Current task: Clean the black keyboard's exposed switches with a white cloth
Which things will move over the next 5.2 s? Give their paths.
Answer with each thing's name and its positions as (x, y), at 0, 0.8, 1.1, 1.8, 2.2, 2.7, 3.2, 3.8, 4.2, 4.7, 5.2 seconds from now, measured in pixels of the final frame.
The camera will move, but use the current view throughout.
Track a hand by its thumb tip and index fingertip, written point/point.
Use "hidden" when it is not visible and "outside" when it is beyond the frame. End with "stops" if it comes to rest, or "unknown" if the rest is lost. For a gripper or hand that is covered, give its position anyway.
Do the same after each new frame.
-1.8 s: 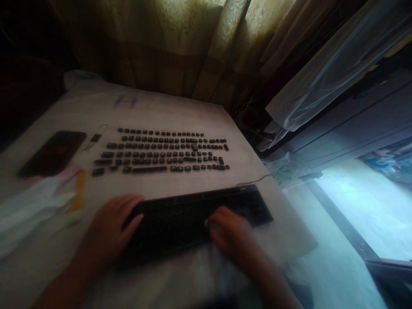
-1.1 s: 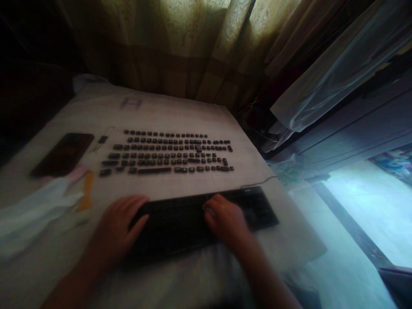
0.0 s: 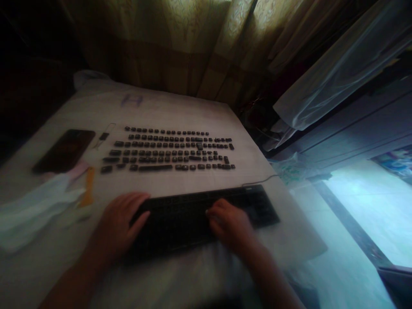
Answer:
small white cloth: (207, 213) (208, 221) (209, 222) (212, 222) (210, 223) (202, 209) (201, 215) (201, 220) (207, 225) (208, 226) (204, 236)
right hand: (214, 219)/(205, 217) (215, 227)/(208, 230) (217, 228)/(208, 228) (219, 228)/(211, 225) (211, 224)/(205, 226) (200, 209)/(195, 202) (203, 217)/(196, 213) (205, 221)/(198, 217) (210, 226)/(203, 223) (214, 229)/(205, 225) (211, 240)/(202, 238)

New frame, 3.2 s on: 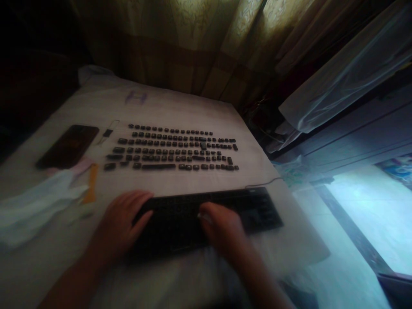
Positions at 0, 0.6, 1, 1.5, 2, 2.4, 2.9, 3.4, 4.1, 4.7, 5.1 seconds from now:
small white cloth: (203, 216) (204, 221) (210, 226) (211, 228) (207, 238) (221, 226) (219, 241) (207, 238) (210, 211) (197, 210) (196, 215)
left hand: (150, 212)/(151, 196) (150, 212)/(151, 196) (150, 211)/(152, 196) (150, 212)/(152, 196) (150, 212)/(152, 196) (148, 212)/(150, 195) (195, 239)/(201, 222) (193, 228)/(191, 237) (151, 199)/(150, 204) (145, 199)/(146, 193) (146, 198)/(149, 194)
right hand: (206, 218)/(199, 214) (208, 222)/(201, 218) (213, 227)/(206, 224) (216, 231)/(208, 227) (214, 241)/(205, 239) (217, 223)/(214, 223) (215, 225)/(215, 225) (205, 242)/(202, 231) (212, 211)/(203, 207) (204, 216)/(195, 215) (201, 220)/(193, 220)

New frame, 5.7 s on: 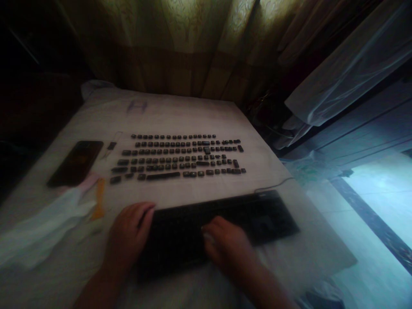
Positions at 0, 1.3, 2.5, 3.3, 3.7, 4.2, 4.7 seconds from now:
small white cloth: (206, 233) (204, 246) (204, 223) (199, 229) (198, 235) (201, 238) (203, 243)
right hand: (211, 240)/(200, 234) (212, 258)/(204, 262) (206, 225)/(198, 219) (201, 229)/(196, 229) (201, 237)/(194, 235) (206, 243)/(196, 239) (208, 248)/(196, 243)

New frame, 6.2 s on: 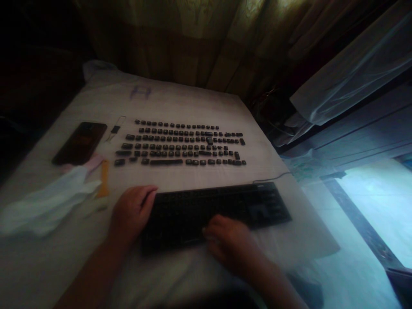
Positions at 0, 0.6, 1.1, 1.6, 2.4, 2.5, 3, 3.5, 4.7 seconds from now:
small white cloth: (206, 233) (213, 221) (201, 206) (198, 203) (190, 209) (191, 211) (194, 217) (196, 225) (198, 233)
right hand: (215, 242)/(204, 240) (212, 224)/(205, 220) (199, 203)/(193, 201) (196, 201)/(191, 199) (193, 212)/(187, 214) (194, 215)/(187, 215) (198, 218)/(191, 220) (201, 228)/(193, 232) (201, 235)/(195, 236)

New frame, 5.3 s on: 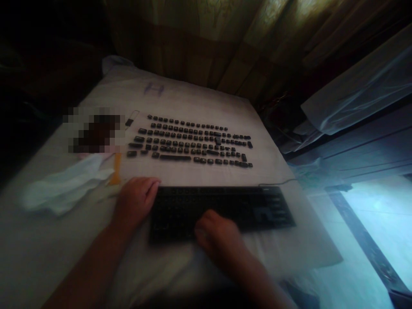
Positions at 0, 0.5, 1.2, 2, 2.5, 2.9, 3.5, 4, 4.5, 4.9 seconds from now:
small white cloth: (198, 233) (198, 227) (200, 220) (198, 209) (194, 199) (190, 201) (191, 201) (194, 206) (192, 214) (199, 214)
right hand: (201, 232)/(195, 234) (193, 238)/(192, 244) (200, 219)/(196, 218) (198, 207)/(195, 206) (197, 201)/(189, 197) (198, 207)/(191, 208) (199, 205)/(193, 207) (201, 208)/(192, 201) (197, 214)/(187, 209) (204, 216)/(194, 210)

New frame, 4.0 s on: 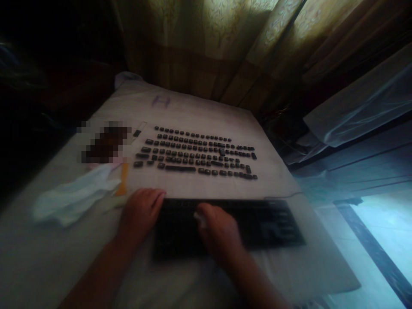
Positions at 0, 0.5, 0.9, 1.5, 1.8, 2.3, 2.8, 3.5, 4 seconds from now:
small white cloth: (199, 219) (197, 229) (204, 228) (199, 235) (203, 237) (196, 240) (197, 253) (193, 215) (191, 221)
right hand: (207, 222)/(197, 214) (203, 228)/(192, 223) (210, 231)/(199, 223) (203, 237)/(192, 229) (207, 241)/(196, 233) (199, 241)/(190, 234) (201, 248)/(193, 252) (197, 216)/(190, 211) (193, 223)/(185, 215)

